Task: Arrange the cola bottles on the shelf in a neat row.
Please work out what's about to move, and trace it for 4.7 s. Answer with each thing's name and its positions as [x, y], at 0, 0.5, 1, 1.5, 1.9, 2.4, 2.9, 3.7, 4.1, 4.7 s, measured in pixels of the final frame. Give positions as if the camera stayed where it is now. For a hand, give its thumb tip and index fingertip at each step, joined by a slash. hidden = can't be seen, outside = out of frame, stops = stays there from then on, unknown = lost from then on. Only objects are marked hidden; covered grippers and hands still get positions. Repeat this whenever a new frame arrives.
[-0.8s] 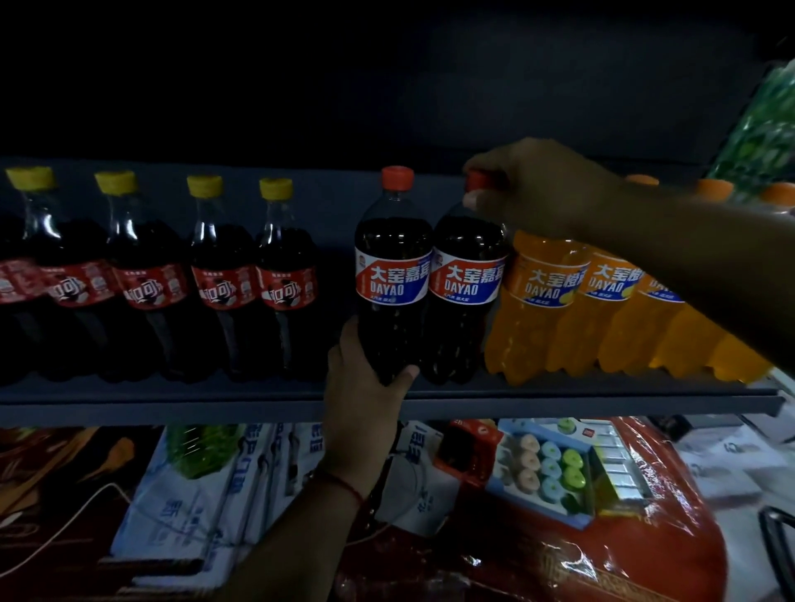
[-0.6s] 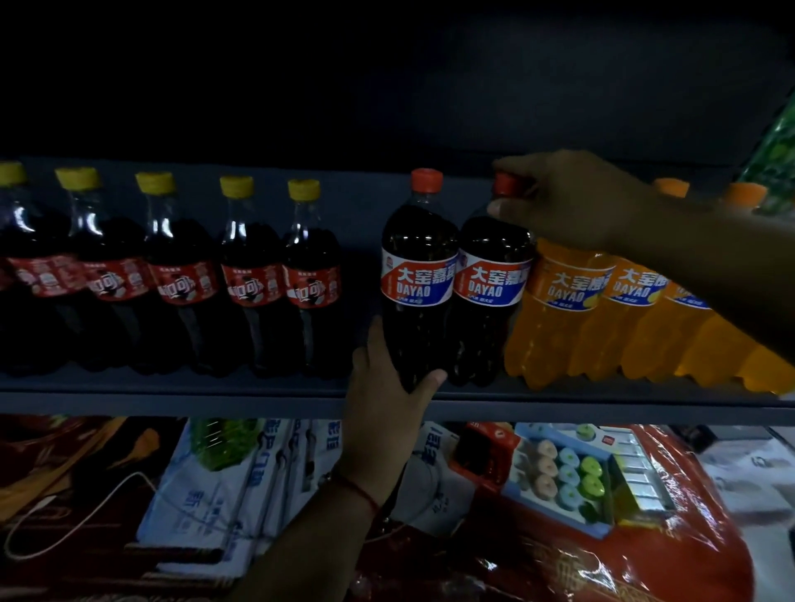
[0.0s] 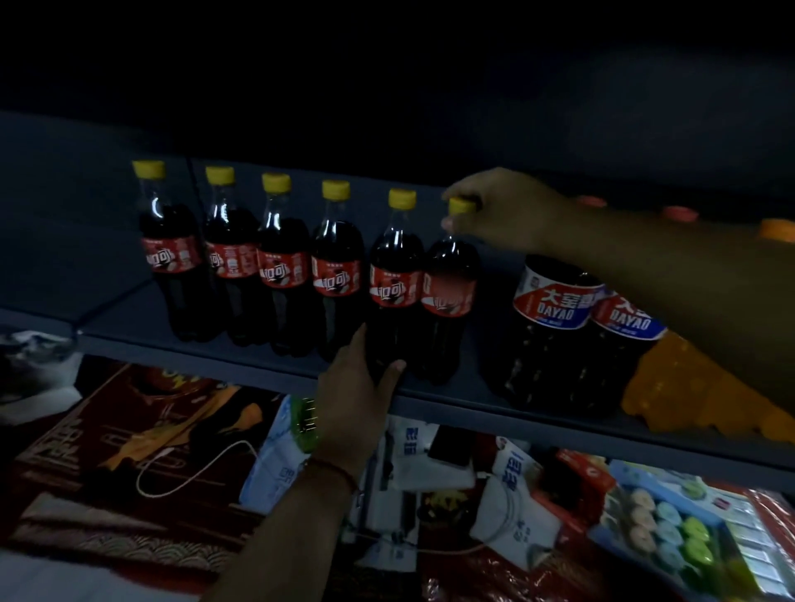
yellow-capped cola bottle: [448, 292] [481, 300] [488, 300] stops
yellow-capped cola bottle: [395, 285] [407, 283] [433, 292] stops
yellow-capped cola bottle: [337, 276] [337, 276] [337, 276] [334, 272] [342, 276] [377, 286] stops
yellow-capped cola bottle: [283, 268] [283, 268] [283, 268] [286, 267] [298, 264] [331, 274] [325, 275] stops
yellow-capped cola bottle: [231, 259] [231, 259] [231, 259] [231, 259] [231, 259] [231, 259] [241, 257] [280, 269] stops
yellow-capped cola bottle: [171, 254] [171, 254] [171, 254] [171, 254] [171, 254] [171, 254] [171, 254] [171, 254] [181, 251] [239, 264]
left hand: [399, 357]/[363, 322] [423, 346]/[382, 321] [435, 363]/[412, 319] [306, 330]/[269, 309] [309, 332]/[282, 320] [333, 344]/[321, 323] [268, 308]/[236, 296] [274, 323]/[243, 300] [206, 310]/[173, 287] [253, 320]/[232, 306]
right hand: [440, 223]/[443, 194] [478, 226]/[481, 195] [476, 228]/[488, 202] [310, 207]/[322, 151] [327, 211]/[334, 207] [365, 220]/[380, 215] [307, 235]/[303, 172] [312, 238]/[306, 172] [316, 235]/[311, 170] [326, 245]/[323, 165]

